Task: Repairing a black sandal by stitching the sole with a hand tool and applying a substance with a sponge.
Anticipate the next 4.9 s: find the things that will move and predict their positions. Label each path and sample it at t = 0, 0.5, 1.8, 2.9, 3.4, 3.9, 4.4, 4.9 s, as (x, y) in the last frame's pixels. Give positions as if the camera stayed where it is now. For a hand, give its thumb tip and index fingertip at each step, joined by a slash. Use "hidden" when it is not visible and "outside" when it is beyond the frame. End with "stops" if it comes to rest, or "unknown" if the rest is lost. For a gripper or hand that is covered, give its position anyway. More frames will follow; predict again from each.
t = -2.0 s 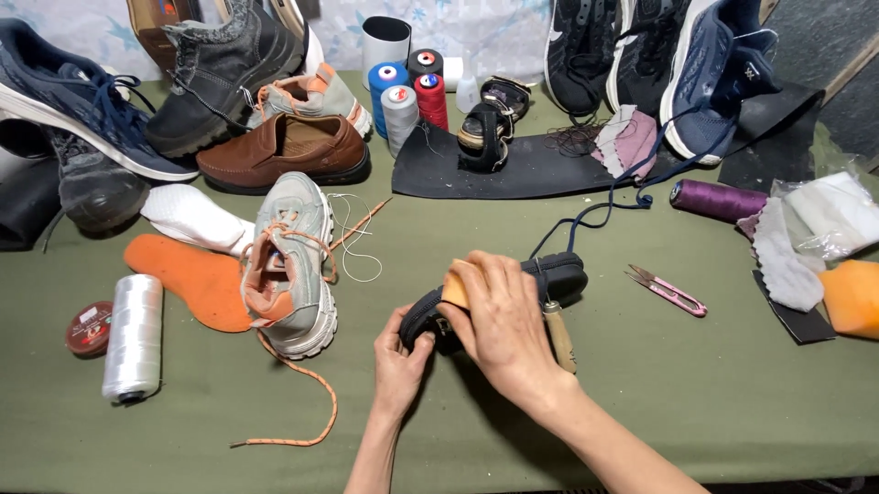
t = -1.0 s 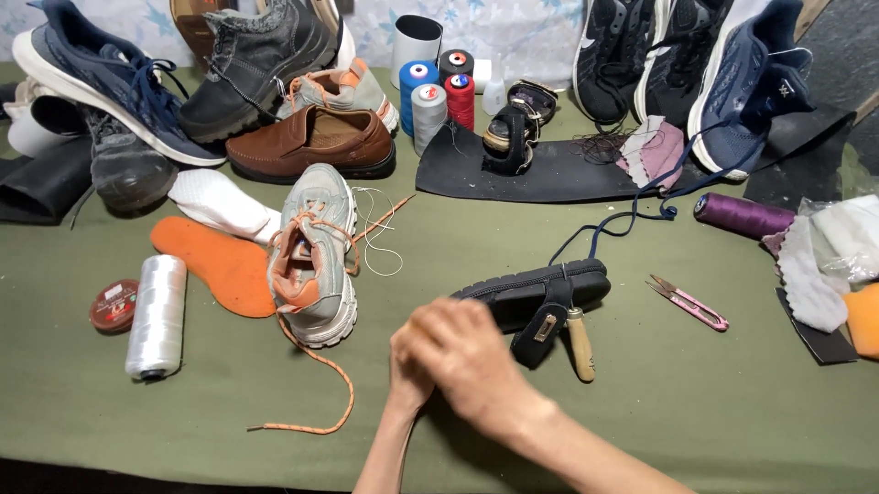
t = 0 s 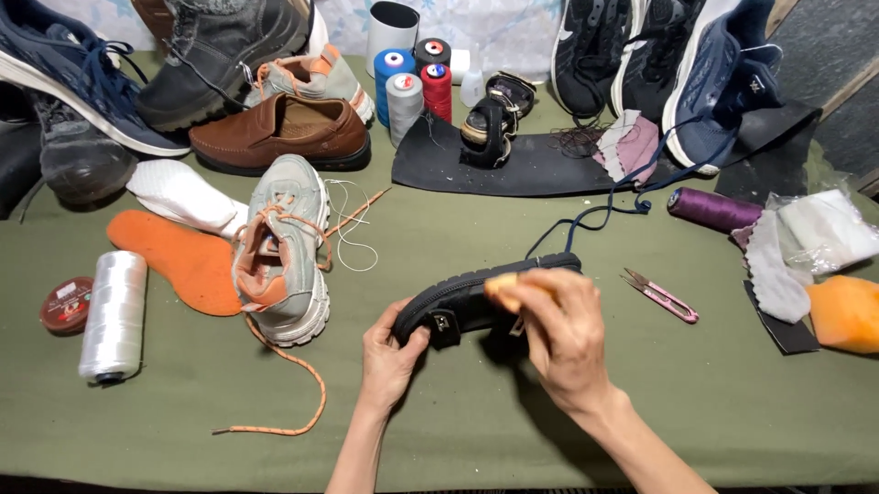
black strap sandal: (481, 301) (485, 299) (487, 299) (475, 292) (474, 288) (476, 291) (482, 284) (480, 278)
small stained orange sponge: (505, 290) (593, 273) (590, 254) (496, 332) (475, 305) (453, 351) (497, 345) (478, 317)
wooden-handled awl: (553, 337) (553, 337) (555, 335) (548, 265) (554, 263) (551, 265) (545, 247) (523, 221)
left hand: (425, 327)/(424, 302) (424, 327)/(423, 301) (425, 325)/(423, 302) (423, 313)/(417, 306) (401, 305)/(413, 315) (407, 306)/(415, 299) (424, 296)/(423, 295) (414, 294)/(426, 303)
right hand: (529, 300)/(510, 287) (621, 284)/(598, 271) (611, 270)/(594, 246) (506, 337)/(499, 344) (489, 321)/(471, 293) (460, 357)/(443, 335) (507, 362)/(493, 332) (474, 331)/(467, 331)

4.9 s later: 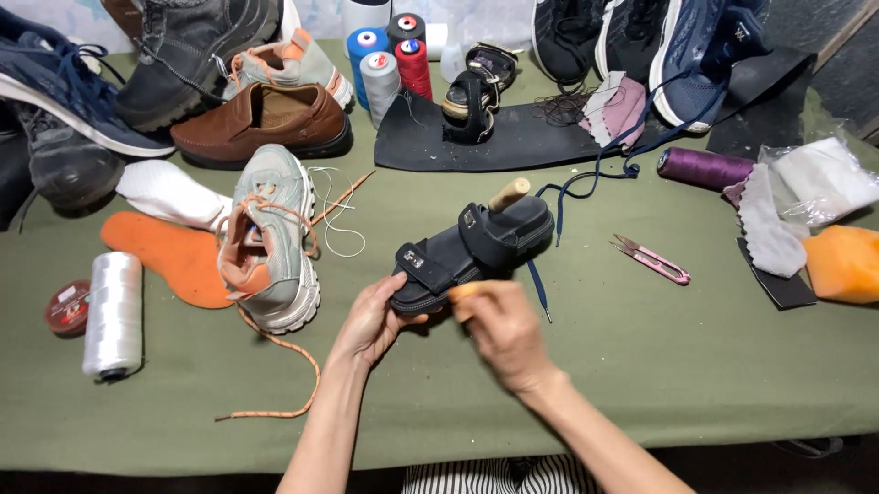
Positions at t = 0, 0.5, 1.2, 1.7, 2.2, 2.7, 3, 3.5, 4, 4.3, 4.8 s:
black strap sandal: (470, 255) (471, 269) (476, 288) (482, 290) (482, 291) (485, 296) (473, 297) (476, 295) (479, 293) (486, 299) (489, 296)
small stained orange sponge: (467, 292) (490, 287) (566, 270) (607, 222) (560, 262) (634, 236) (471, 267) (523, 326) (620, 277) (616, 277) (630, 279)
wooden-handled awl: (510, 195) (516, 208) (549, 258) (558, 278) (563, 285) (566, 305) (583, 321) (546, 276) (553, 274) (563, 298) (561, 311)
left hand: (405, 275)/(418, 283) (404, 287)/(422, 294) (414, 295)/(432, 274) (417, 296)/(430, 270) (421, 308)/(433, 271) (421, 319)/(436, 275) (419, 317)/(434, 275) (413, 312)/(427, 273) (413, 307)/(428, 274) (419, 316)/(428, 272) (416, 308)/(423, 264)
right hand: (465, 307)/(457, 307) (493, 291)/(490, 302) (578, 269)/(549, 247) (619, 237)/(601, 223) (560, 276)/(554, 253) (643, 240)/(631, 218) (489, 279)/(470, 248) (532, 334)/(512, 313) (641, 275)/(632, 260) (630, 265)/(630, 250) (649, 274)/(636, 255)

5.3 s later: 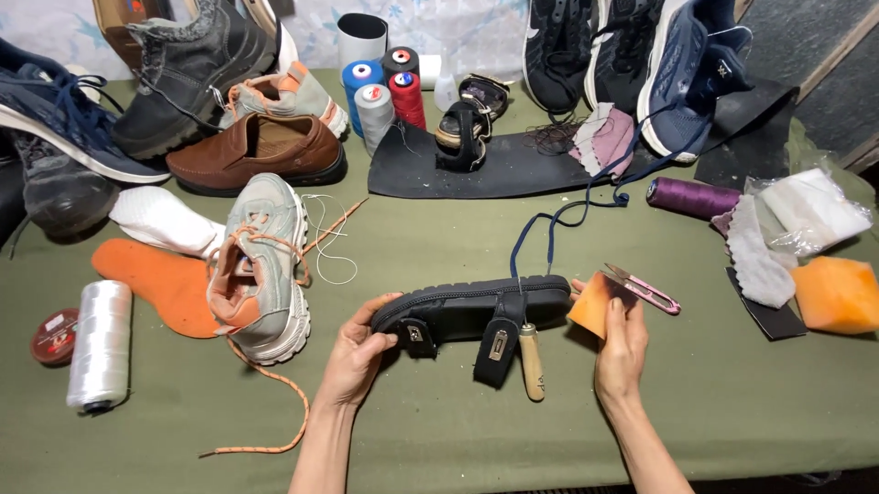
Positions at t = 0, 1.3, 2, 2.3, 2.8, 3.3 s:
small stained orange sponge: (597, 305) (564, 287) (590, 279) (582, 289) (579, 289) (566, 286)
right hand: (616, 300)/(604, 279) (570, 280)/(568, 262) (601, 269)/(605, 254) (585, 281)/(587, 272) (587, 282)/(589, 270) (578, 280)/(582, 268)

